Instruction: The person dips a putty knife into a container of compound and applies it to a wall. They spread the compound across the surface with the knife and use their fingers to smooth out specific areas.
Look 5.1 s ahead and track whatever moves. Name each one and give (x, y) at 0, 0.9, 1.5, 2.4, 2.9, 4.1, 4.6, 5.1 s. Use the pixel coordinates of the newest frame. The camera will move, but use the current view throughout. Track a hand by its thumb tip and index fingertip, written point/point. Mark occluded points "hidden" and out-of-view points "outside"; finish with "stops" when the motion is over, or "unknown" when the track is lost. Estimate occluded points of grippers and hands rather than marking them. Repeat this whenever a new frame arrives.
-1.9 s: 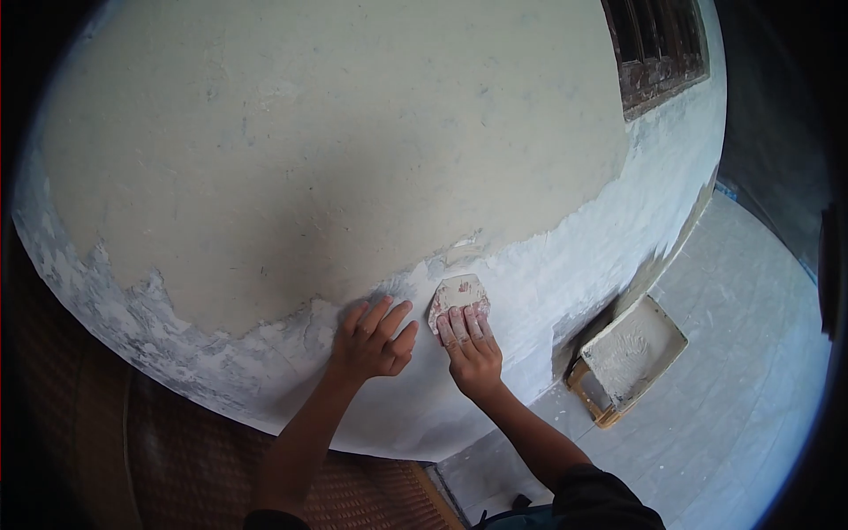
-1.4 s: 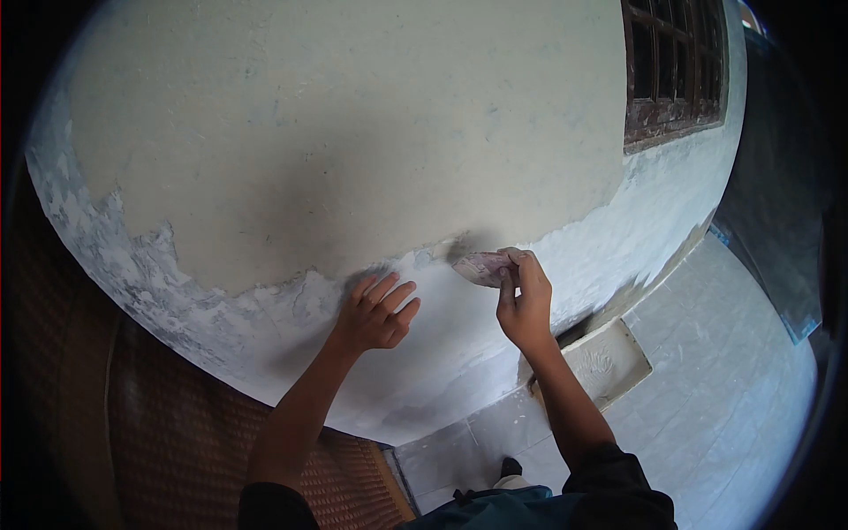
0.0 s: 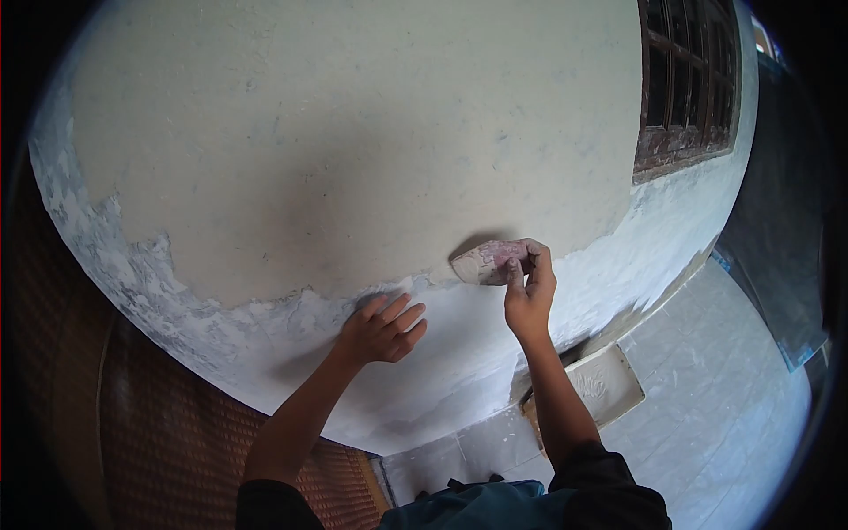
reddish putty knife: (492, 262) (497, 255) (489, 261) (474, 270) (478, 268) (479, 284) (492, 298) (481, 289)
right hand: (508, 262)/(513, 245) (513, 252)/(513, 235) (510, 253)/(506, 236) (497, 266)/(498, 250) (502, 261)/(501, 246) (499, 288)/(504, 275) (507, 304)/(512, 295) (498, 293)/(504, 281)

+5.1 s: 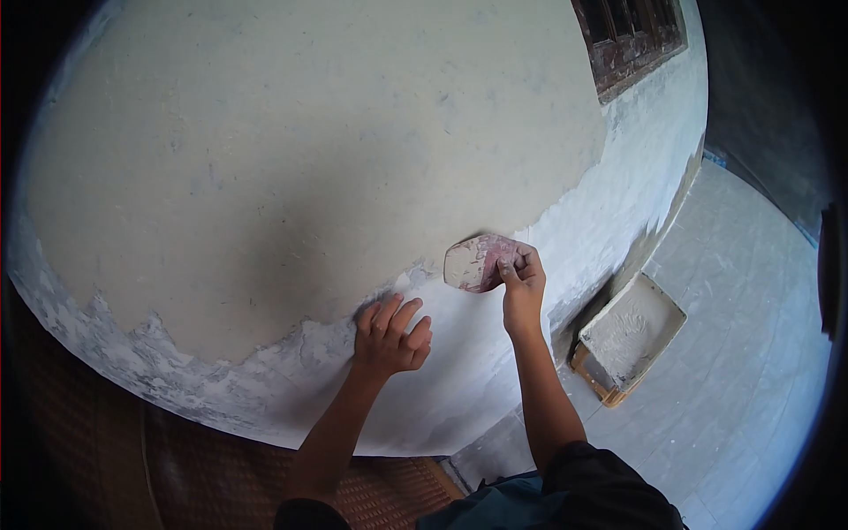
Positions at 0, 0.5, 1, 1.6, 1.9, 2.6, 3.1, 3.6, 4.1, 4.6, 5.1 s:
reddish putty knife: (482, 262) (504, 265) (493, 273) (500, 276) (503, 274) (486, 272) (469, 284) (470, 278) (466, 287) (472, 287) (473, 285)
right hand: (501, 260)/(502, 246) (521, 262)/(524, 249) (509, 275)/(513, 261) (513, 277)/(515, 264) (518, 276)/(521, 263) (507, 267)/(508, 253) (491, 285)/(493, 274) (489, 279)/(493, 268) (486, 294)/(489, 282) (490, 292)/(494, 282) (491, 287)/(494, 276)

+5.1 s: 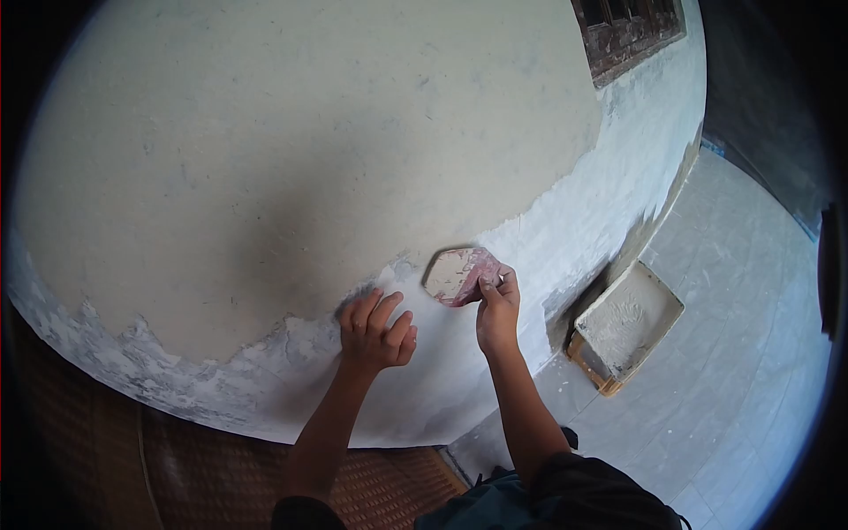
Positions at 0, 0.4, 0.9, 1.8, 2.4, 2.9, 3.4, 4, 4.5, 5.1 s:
reddish putty knife: (462, 276) (468, 272) (543, 277) (612, 315) (675, 325) (655, 353) (669, 373) (654, 314) (652, 314) (642, 342)
left hand: (409, 329)/(406, 319) (408, 326)/(407, 314) (454, 322)/(457, 308) (560, 365)/(566, 349) (610, 356)/(614, 340) (616, 366)/(620, 352) (613, 367)/(615, 353) (612, 362)/(613, 348) (609, 367)/(610, 351) (599, 372)/(598, 356)
right hand: (481, 278)/(484, 266) (489, 276)/(491, 266) (558, 281)/(561, 272) (623, 321)/(626, 313) (682, 323)/(682, 321) (662, 353)/(661, 351) (676, 373)/(677, 372) (659, 313)/(660, 310) (657, 313)/(658, 311) (651, 336)/(652, 339)

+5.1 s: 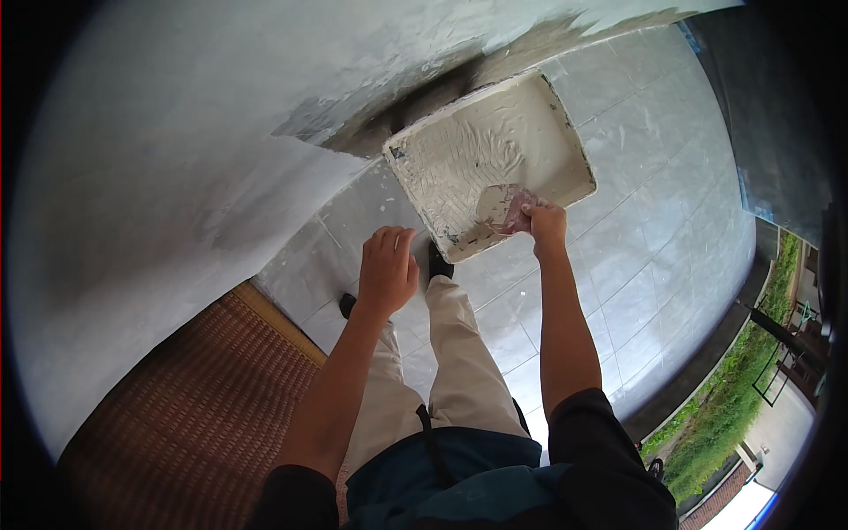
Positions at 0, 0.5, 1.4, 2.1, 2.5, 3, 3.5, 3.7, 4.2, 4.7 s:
reddish putty knife: (507, 209) (465, 203) hidden hidden hidden hidden hidden hidden hidden hidden
left hand: (410, 260)/(412, 232) (297, 275)/(283, 239) unknown
right hand: (527, 208)/(526, 210) (487, 222)/(479, 196) unknown

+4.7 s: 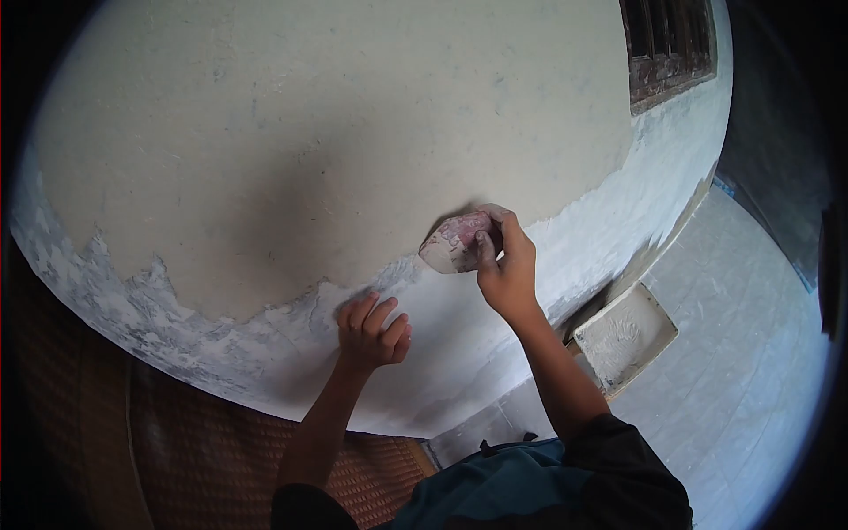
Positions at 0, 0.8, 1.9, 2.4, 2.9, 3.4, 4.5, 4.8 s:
reddish putty knife: (460, 242) (467, 247) (501, 226) (472, 228) (477, 241) (497, 218) (486, 249) (480, 251)
right hand: (490, 234)/(488, 209) (495, 240)/(493, 217) (522, 221)/(526, 202) (498, 223)/(496, 202) (498, 235)/(493, 217) (519, 210)/(521, 188) (508, 247)/(515, 231) (506, 250)/(513, 232)

